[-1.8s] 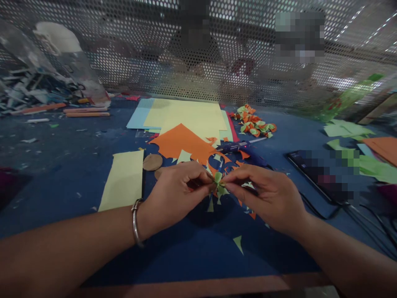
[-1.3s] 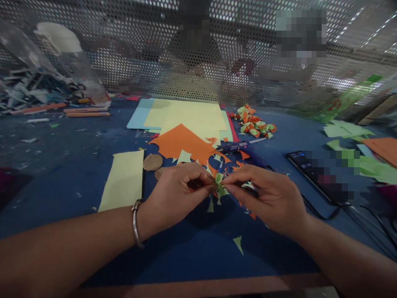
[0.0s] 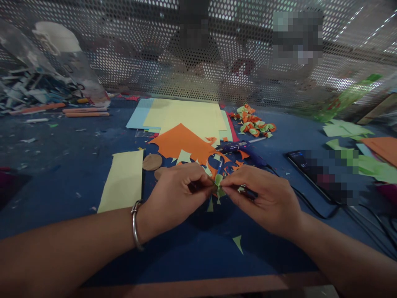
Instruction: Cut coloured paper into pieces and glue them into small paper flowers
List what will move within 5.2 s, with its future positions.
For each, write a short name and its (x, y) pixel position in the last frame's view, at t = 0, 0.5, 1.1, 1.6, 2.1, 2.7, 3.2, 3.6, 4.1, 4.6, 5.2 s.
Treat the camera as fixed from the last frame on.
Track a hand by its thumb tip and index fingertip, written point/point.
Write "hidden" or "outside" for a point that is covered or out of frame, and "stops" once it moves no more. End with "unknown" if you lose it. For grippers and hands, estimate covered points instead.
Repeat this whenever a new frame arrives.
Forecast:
small green paper flower: (218, 185) (218, 184) (218, 184) (219, 184) (216, 175) (217, 174) (234, 161) (267, 116) (256, 128) (267, 133) (267, 133)
left hand: (208, 186)/(207, 195) (209, 187)/(206, 195) (208, 187)/(206, 196) (209, 187)/(206, 195) (207, 177)/(207, 184) (204, 177)/(205, 184) (212, 177)/(200, 190) (213, 187)/(203, 196) (218, 213)/(203, 219) (147, 153)/(144, 146) (158, 140)/(152, 140)
right hand: (228, 188)/(221, 190) (228, 188)/(220, 189) (228, 188)/(221, 190) (229, 189)/(221, 190) (231, 182)/(227, 178) (228, 184)/(225, 182) (246, 167)/(244, 170) (271, 119)/(270, 122) (257, 130)/(259, 135) (243, 156)/(243, 158) (242, 156)/(243, 158)

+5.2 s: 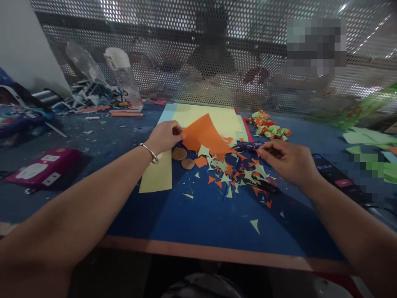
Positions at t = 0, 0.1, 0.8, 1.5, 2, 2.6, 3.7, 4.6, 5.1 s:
orange paper sheet with cut edges: (204, 136) (207, 129) (227, 132) (167, 88) (166, 91) (177, 94) (209, 131) (212, 123) (208, 128)
larger brown cardboard disc: (179, 154) (179, 154) (179, 154) (179, 154) (191, 157) (219, 163) (227, 161) stops
left hand: (183, 136)/(179, 135) (182, 129)/(180, 129) (195, 116)/(185, 110) (181, 104)/(174, 101) (169, 100)/(167, 98) (177, 105)/(181, 101) (229, 156)/(213, 168) (220, 155)/(194, 169) (223, 156)/(208, 167)
right hand: (259, 152)/(259, 153) (259, 151)/(260, 153) (247, 139)/(252, 145) (209, 133)/(211, 143) unknown

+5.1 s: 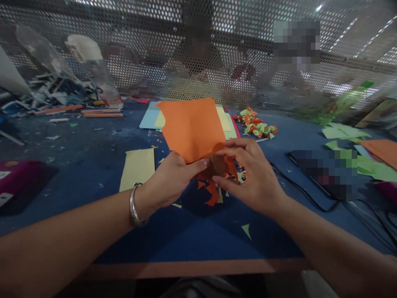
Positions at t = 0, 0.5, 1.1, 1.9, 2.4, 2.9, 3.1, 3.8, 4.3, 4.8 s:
orange paper sheet with cut edges: (195, 131) (198, 129) (205, 139) (202, 152) (200, 151) (197, 142) (198, 141) (198, 147) (199, 154) (199, 153)
larger brown cardboard disc: (215, 166) (214, 171) (225, 162) (220, 167) (219, 165) (216, 162) (218, 159) (216, 163) stops
left hand: (212, 161)/(196, 175) (219, 161)/(209, 162) (220, 159)/(215, 164) (218, 174)/(183, 176) (220, 172)/(187, 176) (211, 149)/(196, 166) (214, 148)/(209, 160) (216, 159)/(184, 168) (217, 165)/(185, 169) (217, 163)/(188, 169)
right hand: (215, 176)/(219, 156) (218, 173)/(222, 163) (228, 159)/(233, 156) (222, 164)/(229, 153) (217, 176)/(223, 157) (222, 165)/(229, 161) (224, 160)/(232, 161) (216, 175)/(220, 155) (216, 174)/(224, 154) (226, 159)/(226, 158)

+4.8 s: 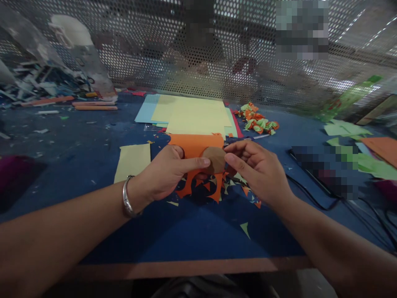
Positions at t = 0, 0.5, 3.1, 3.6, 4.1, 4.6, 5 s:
orange paper sheet with cut edges: (196, 149) (198, 148) hidden (188, 142) (194, 139) (198, 142) (199, 141)
larger brown cardboard disc: (214, 161) (214, 163) hidden (202, 150) (208, 151) (212, 154) (214, 156)
dark thread snips: hidden hidden (251, 169) (251, 161) (244, 159) (243, 160) (236, 157)
right hand: (225, 156)/(225, 155) (224, 157)/(225, 161) (249, 172)/(253, 175) (247, 156)/(251, 159) (245, 144)/(242, 166) (238, 149)/(239, 170) (233, 155)/(238, 171)

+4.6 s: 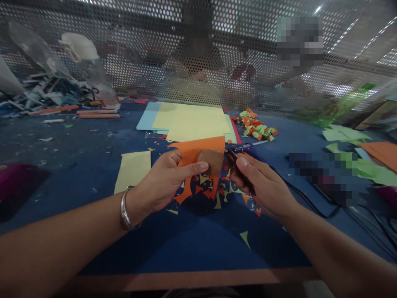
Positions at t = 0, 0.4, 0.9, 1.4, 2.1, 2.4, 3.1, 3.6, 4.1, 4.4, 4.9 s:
orange paper sheet with cut edges: (197, 151) (198, 150) (199, 154) (199, 152) (200, 152) (203, 149) (208, 146) (211, 147) (215, 147) (217, 151) (204, 150)
larger brown cardboard disc: (210, 163) (213, 164) (215, 168) (216, 169) (216, 169) (215, 169) (215, 169) (215, 171) (214, 175) (213, 178) (209, 173)
dark thread snips: (241, 168) (234, 165) (232, 164) (232, 163) (231, 164) (231, 167) (231, 167) (231, 169) (231, 172) (230, 173) (237, 168)
left hand: (215, 168)/(205, 161) (216, 171)/(204, 165) (218, 176)/(202, 173) (219, 177)/(193, 178) (217, 177)/(187, 177) (216, 173)/(197, 165) (216, 172)/(210, 140) (216, 175)/(211, 141) (214, 176)/(212, 139) (217, 181)/(219, 145) (210, 174)/(208, 145)
right hand: (236, 158)/(238, 178) (231, 164)/(237, 179) (231, 163)/(242, 180) (231, 163)/(241, 179) (230, 164)/(241, 181) (231, 168)/(232, 182) (232, 168)/(234, 183) (232, 168)/(238, 184) (231, 172)/(234, 186) (231, 175)/(242, 190) (226, 175)/(232, 181)

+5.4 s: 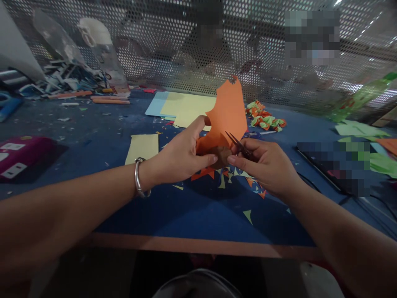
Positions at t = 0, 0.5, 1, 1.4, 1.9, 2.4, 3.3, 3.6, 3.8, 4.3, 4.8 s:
orange paper sheet with cut edges: (227, 116) (244, 108) (236, 110) (234, 100) (249, 112) (246, 112) (248, 111) (249, 112) (249, 112) (250, 112) (233, 122)
larger brown cardboard disc: (220, 156) (240, 135) (231, 138) (222, 130) (231, 141) (231, 143) (234, 142) (231, 143) (232, 143) (232, 144) (228, 147)
dark thread snips: (242, 148) (273, 127) (260, 129) (249, 134) (250, 137) (250, 137) (253, 138) (250, 138) (250, 138) (248, 138) (244, 144)
left hand: (223, 160)/(226, 127) (229, 162)/(223, 145) (243, 144)/(236, 139) (233, 136)/(229, 132) (240, 150)/(238, 141) (241, 151)/(238, 145) (244, 153)/(235, 153) (241, 152)/(234, 150) (243, 152)/(233, 151) (241, 153)/(233, 153) (237, 155)/(228, 158)
right hand: (226, 159)/(232, 158) (249, 139)/(259, 142) (252, 131)/(249, 143) (253, 132)/(243, 152) (255, 133)/(248, 158) (254, 134)/(250, 159) (256, 134)/(253, 162) (253, 135)/(252, 161) (253, 135)/(250, 161) (252, 136)/(251, 161) (246, 143)/(251, 164)

